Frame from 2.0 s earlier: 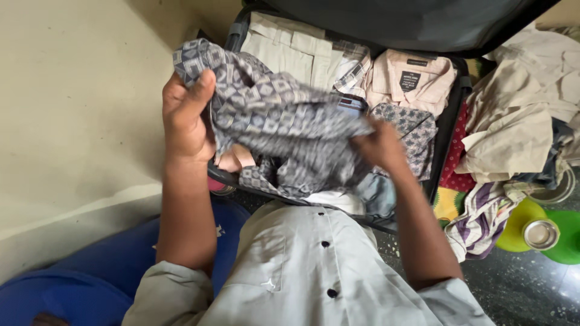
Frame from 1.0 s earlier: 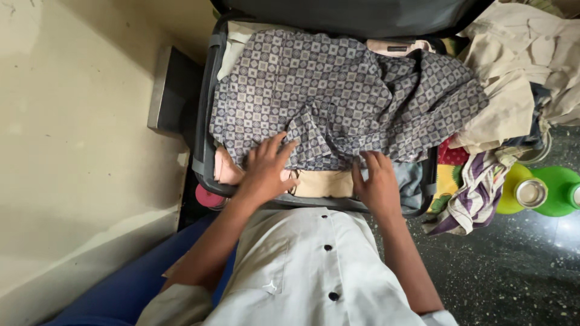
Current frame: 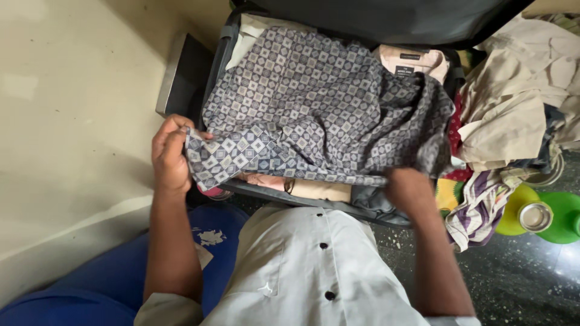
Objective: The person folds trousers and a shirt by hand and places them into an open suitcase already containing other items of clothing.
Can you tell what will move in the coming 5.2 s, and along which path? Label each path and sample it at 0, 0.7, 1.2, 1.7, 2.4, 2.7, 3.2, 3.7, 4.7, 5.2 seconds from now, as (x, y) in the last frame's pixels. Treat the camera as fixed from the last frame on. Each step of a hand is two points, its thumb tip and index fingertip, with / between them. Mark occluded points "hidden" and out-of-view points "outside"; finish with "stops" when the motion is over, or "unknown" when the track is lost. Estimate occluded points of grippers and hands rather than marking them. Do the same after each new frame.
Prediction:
grey patterned shirt: (326, 113) (331, 118) (353, 43) (342, 109) (351, 119) (349, 123) (335, 125) (321, 126) (330, 122) (335, 117)
left hand: (182, 131)/(193, 130) (213, 163)/(219, 164) (93, 56)/(115, 29) (186, 140)/(195, 139) (213, 183)/(210, 152) (205, 184)/(209, 164) (226, 184)/(226, 160) (203, 193)/(215, 164) (242, 152)/(243, 141) (256, 150)/(257, 110)
right hand: (384, 188)/(383, 177) (438, 159)/(424, 155) (552, 80)/(537, 58) (466, 195)/(469, 186) (466, 224)/(477, 217) (483, 231)/(492, 227) (281, 224)/(290, 198) (242, 195)/(239, 181) (280, 147)/(285, 131) (302, 145)/(294, 141)

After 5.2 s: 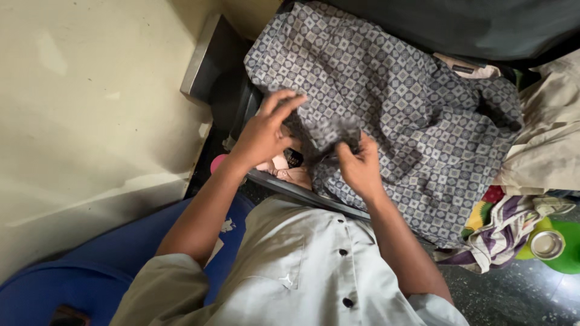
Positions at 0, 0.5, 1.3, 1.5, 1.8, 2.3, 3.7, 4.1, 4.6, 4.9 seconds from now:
grey patterned shirt: (381, 122) (388, 114) (408, 111) (405, 119) (395, 124) (387, 116) (407, 91) stops
left hand: (295, 142)/(304, 103) (275, 117)/(271, 106) (327, 129)/(324, 73) (308, 139)/(322, 129) (280, 126)/(301, 118) (250, 96)/(258, 100) (330, 83)/(332, 40) (317, 71)/(300, 54) (314, 93)/(304, 85) (326, 83)/(312, 71)
right hand: (338, 146)/(332, 141) (378, 142)/(366, 121) (351, 128)/(345, 109) (326, 164)/(344, 138) (382, 204)/(387, 184) (476, 252)/(481, 239) (392, 60)/(398, 54) (402, 60)/(406, 61) (422, 57)/(419, 49) (413, 69)/(407, 58)

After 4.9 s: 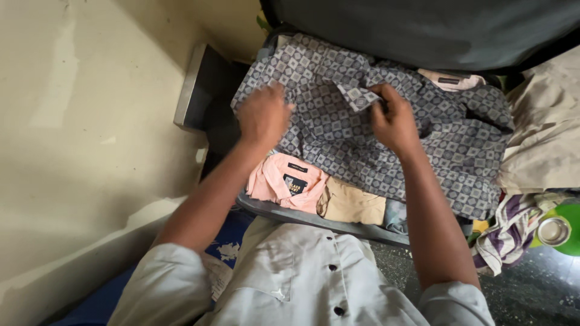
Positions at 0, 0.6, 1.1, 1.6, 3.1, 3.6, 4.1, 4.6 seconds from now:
left hand: (295, 118)/(281, 107) (304, 113)/(314, 120) (293, 114)/(298, 110) (279, 117)/(302, 111) (279, 108)/(289, 83) (294, 84)/(290, 86) (296, 80)/(286, 66) (309, 129)/(316, 118)
right hand: (377, 101)/(370, 91) (344, 141)/(337, 133) (335, 178)/(336, 157) (377, 122)/(365, 105) (359, 109)/(359, 111) (363, 96)/(363, 93) (340, 86)/(343, 84) (348, 129)/(328, 123)

